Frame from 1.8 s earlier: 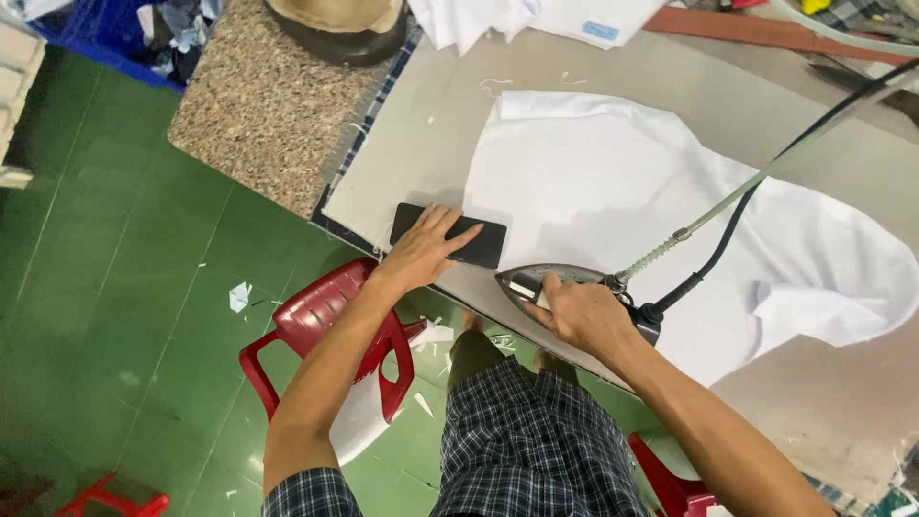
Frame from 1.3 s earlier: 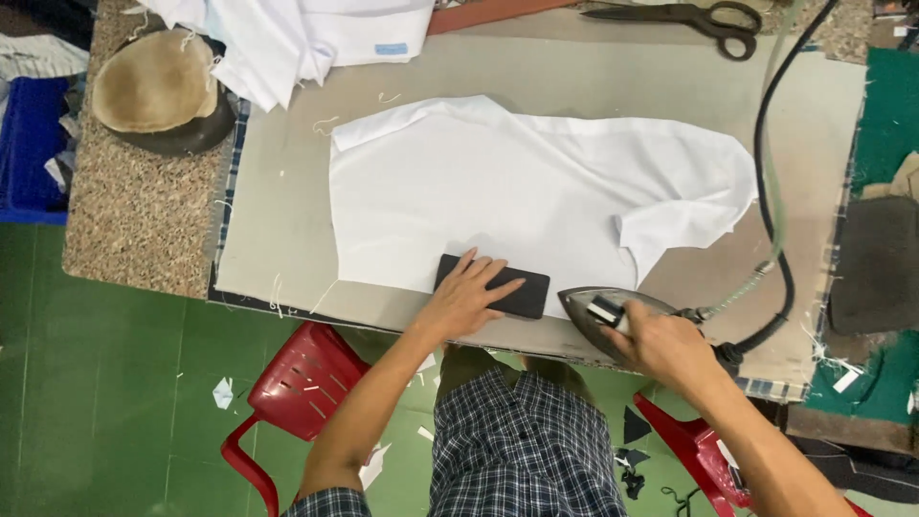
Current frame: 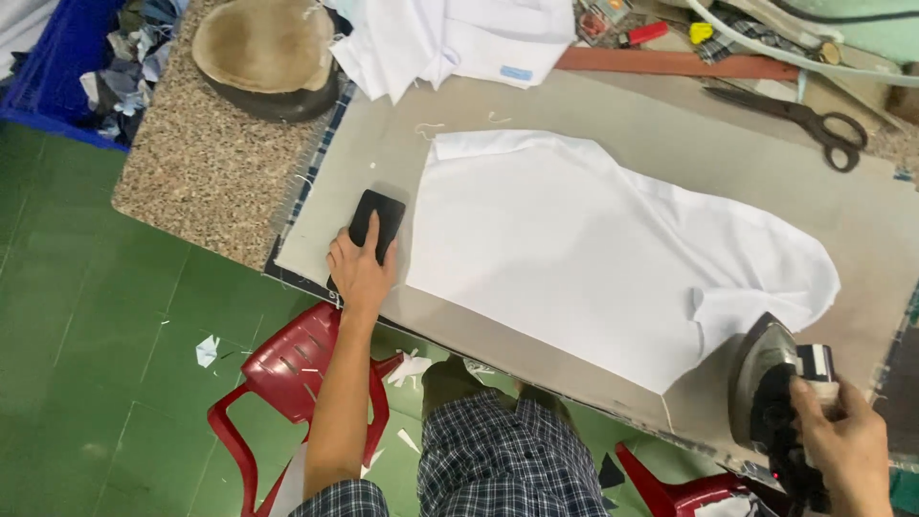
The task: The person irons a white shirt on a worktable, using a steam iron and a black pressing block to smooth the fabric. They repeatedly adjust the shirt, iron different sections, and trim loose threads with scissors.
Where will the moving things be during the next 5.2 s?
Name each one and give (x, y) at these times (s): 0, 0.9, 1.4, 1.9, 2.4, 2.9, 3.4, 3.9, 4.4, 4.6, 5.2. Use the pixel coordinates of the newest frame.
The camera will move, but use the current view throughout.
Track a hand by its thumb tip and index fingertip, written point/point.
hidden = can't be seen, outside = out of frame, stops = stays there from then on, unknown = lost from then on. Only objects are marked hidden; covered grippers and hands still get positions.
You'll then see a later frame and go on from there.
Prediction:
steam iron: (778, 402) (441, 242) (432, 239) (421, 223) (414, 209) (404, 195) (460, 173) (563, 313) (691, 432) (761, 416) (788, 393)
black pressing block: (368, 240) (468, 318) (481, 302) (440, 277) (436, 268) (433, 268) (421, 247) (484, 220) (519, 253) (525, 260) (390, 252)
left hand: (392, 241)/(374, 213) (481, 342)/(494, 310) (497, 322)/(509, 294) (462, 292)/(465, 264) (461, 277)/(458, 246) (460, 280)/(459, 246) (446, 262)/(446, 230) (502, 242)/(508, 210) (534, 280)/(537, 241) (537, 288)/(543, 247) (393, 239)/(381, 221)
right hand: (800, 386)/(808, 391) (368, 248)/(388, 229) (362, 243)/(382, 227) (348, 225)/(366, 206) (333, 205)/(352, 188) (327, 191)/(342, 170) (396, 174)/(414, 142) (558, 284)/(579, 295) (745, 410)/(759, 425) (854, 397)/(861, 424) (707, 380)/(776, 365)

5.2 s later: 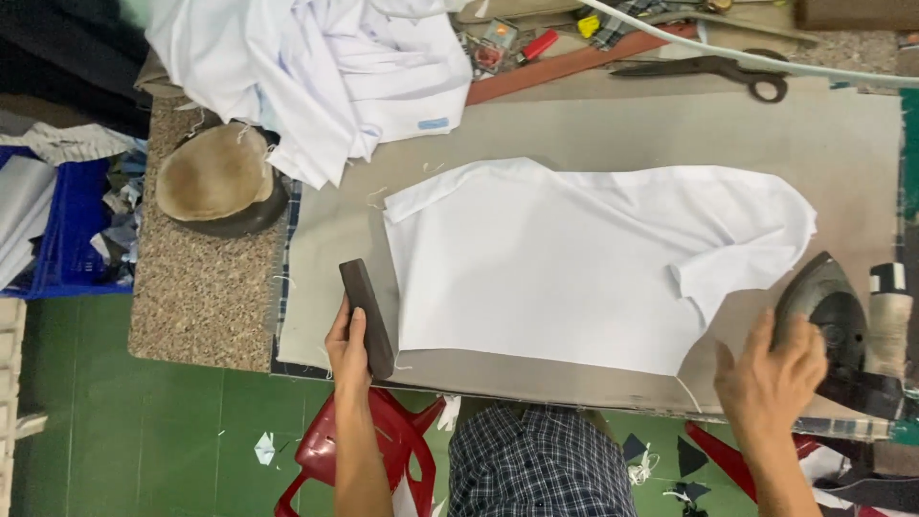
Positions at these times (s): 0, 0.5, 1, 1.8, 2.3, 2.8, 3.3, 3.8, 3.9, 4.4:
black pressing block: (366, 319) (335, 313) (353, 279) (464, 121) stops
large dark scissors: (711, 66) (711, 66) (711, 66) (701, 79) (665, 158) (459, 413) (448, 424) (565, 429) (622, 450) (619, 448)
left hand: (359, 309)/(349, 294) (319, 306)/(317, 293) (341, 279)/(328, 264) (471, 136)/(493, 106) (346, 273)/(331, 255) (404, 391)/(387, 363) (413, 393)/(398, 364) (427, 373)/(401, 341) (490, 365)/(475, 323) (550, 372)/(554, 323)
right hand: (712, 344)/(770, 310) (513, 352)/(520, 319) (431, 402)/(433, 377) (755, 96)/(746, 82) (651, 217)/(685, 192) (479, 462)/(496, 460) (454, 458)/(468, 450) (558, 486)/(556, 466) (599, 493)/(595, 474) (596, 473)/(568, 463)

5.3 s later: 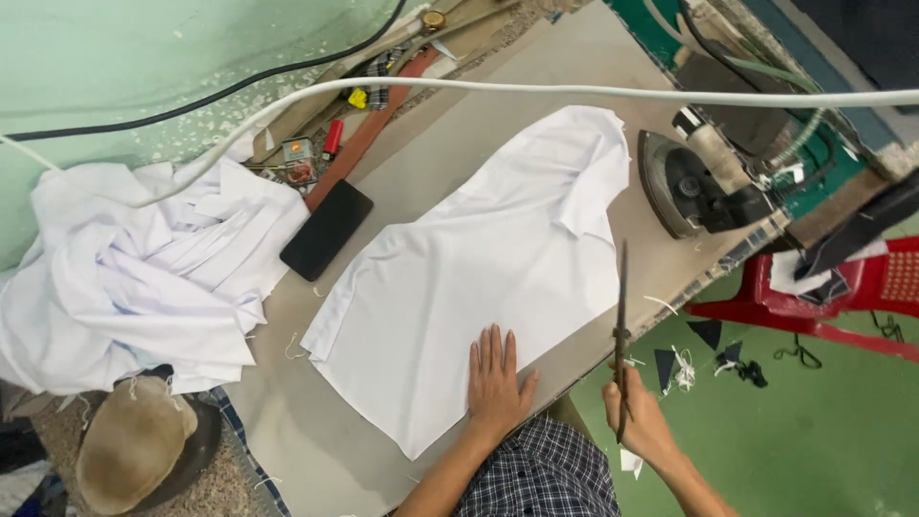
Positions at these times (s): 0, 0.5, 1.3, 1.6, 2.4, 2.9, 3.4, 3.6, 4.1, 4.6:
steam iron: (696, 180) (696, 180) (683, 177) (679, 144) (694, 132) stops
white shirt: (467, 280) (467, 280) (467, 280) (467, 280) (489, 270) (476, 286) (487, 276) (493, 272) (491, 275) (440, 308)
large dark scissors: (620, 342) (451, 148) (456, 129) stops
left hand: (537, 372)/(509, 332) (520, 362)/(484, 334) (519, 356)/(490, 332) (520, 357)/(489, 334) (419, 379)/(383, 374) (431, 394)/(393, 380) (450, 399)/(410, 387) (483, 383)/(443, 367) (427, 366)/(386, 357) (338, 384)/(301, 383)
right hand: (607, 382)/(604, 368) (481, 175)/(472, 142) (713, 147)/(707, 117) (703, 109)/(701, 78) (587, 290)/(573, 255) (598, 258)/(589, 218) (596, 290)/(585, 253) (607, 268)/(604, 226) (573, 277)/(566, 240) (531, 323)/(521, 289)

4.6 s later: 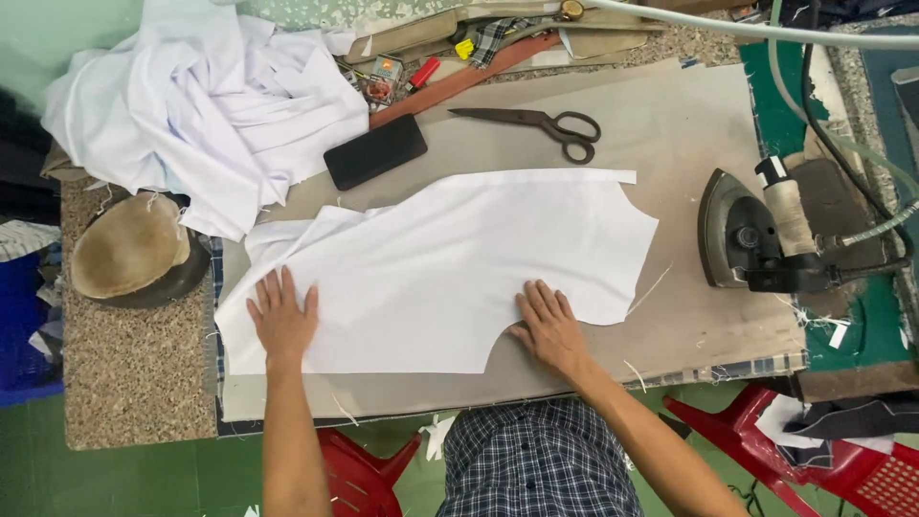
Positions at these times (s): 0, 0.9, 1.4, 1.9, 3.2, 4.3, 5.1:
steam iron: (754, 237) (754, 237) (754, 237) (754, 237) (617, 256) (452, 359) (453, 365)
black pressing block: (375, 151) (375, 151) (380, 151) (412, 186) (361, 323) (309, 371) (309, 371)
left hand: (315, 288)/(286, 270) (555, 261)/(555, 236) (410, 173)/(395, 133) (426, 209)/(426, 169) (386, 324)/(362, 302) (534, 427)/(518, 406) (616, 331)/(573, 311)
right hand: (509, 328)/(516, 293) (629, 310)/(634, 284) (632, 375)/(645, 349) (720, 336)/(747, 320) (613, 256)/(625, 228) (423, 397)/(429, 374) (420, 405)/(432, 369)

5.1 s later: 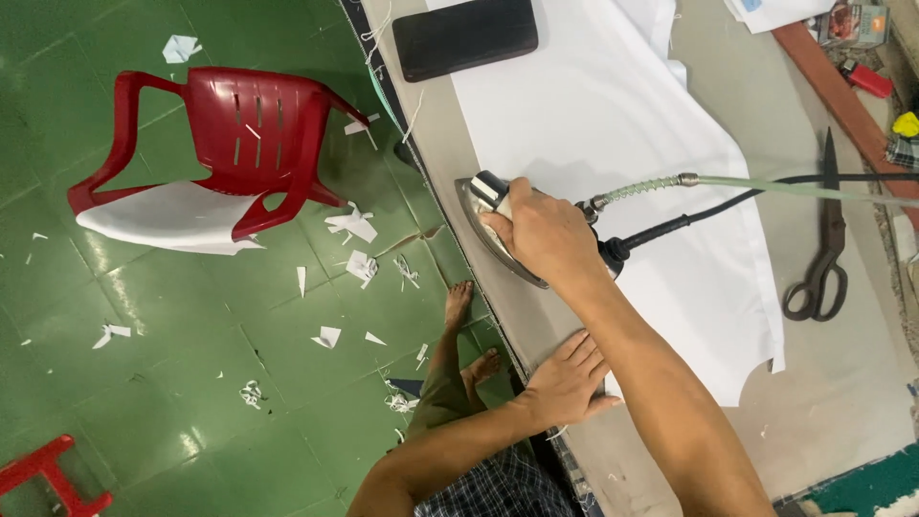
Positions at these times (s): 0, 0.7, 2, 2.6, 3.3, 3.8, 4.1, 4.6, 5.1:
steam iron: (534, 237) (557, 229) (652, 340) (653, 393) (653, 424) (665, 325) (679, 339) (651, 399) (641, 410)
black pressing block: (465, 34) (465, 34) (465, 34) (465, 34) (494, 45) (571, 131) (696, 214) (719, 233) (715, 233)
left hand: (621, 401)/(619, 348) (620, 401)/(626, 348) (570, 369)/(579, 332) (524, 302)/(530, 255) (501, 92)/(496, 20) (540, 164)/(589, 136) (655, 238)/(701, 225) (679, 246)/(721, 231) (676, 246)/(716, 230)
right hand: (484, 214)/(523, 213) (506, 230)/(535, 215) (611, 327)/(639, 326) (632, 365)/(654, 377) (636, 393)/(651, 405) (704, 295)/(699, 305) (729, 318)/(707, 347) (697, 401)/(672, 422) (687, 419)/(666, 439)

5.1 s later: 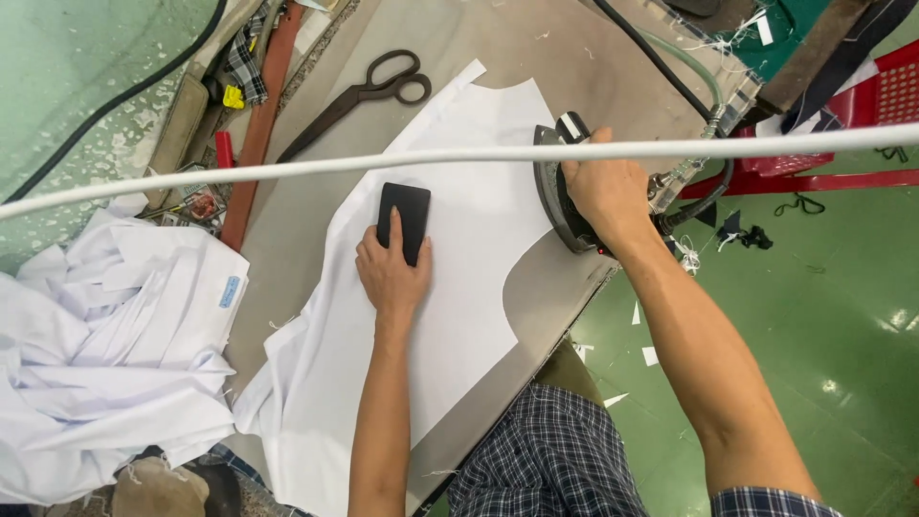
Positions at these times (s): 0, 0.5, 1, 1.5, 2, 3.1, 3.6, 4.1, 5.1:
steam iron: (579, 190) (589, 184) (604, 177) (625, 153) (643, 51) (585, 113) (401, 323) (484, 159) (626, 75)
black pressing block: (401, 233) (413, 236) (420, 235) (503, 229) (525, 52) (310, 485) (289, 502) (339, 377) (485, 99)
left hand: (426, 240)/(395, 214) (426, 241)/(395, 213) (428, 242)/(392, 215) (503, 262)/(504, 225) (535, 135)/(530, 96) (370, 396)/(333, 402) (364, 390)/(329, 394) (407, 329)/(376, 304) (515, 132)/(499, 91)
right hand: (566, 156)/(594, 158) (573, 146)/(603, 152) (589, 136)/(623, 141) (611, 110)/(646, 116) (611, 18)/(652, 6) (559, 113)/(563, 77) (371, 365)/(362, 334) (441, 149)/(470, 129) (669, 112)/(652, 74)

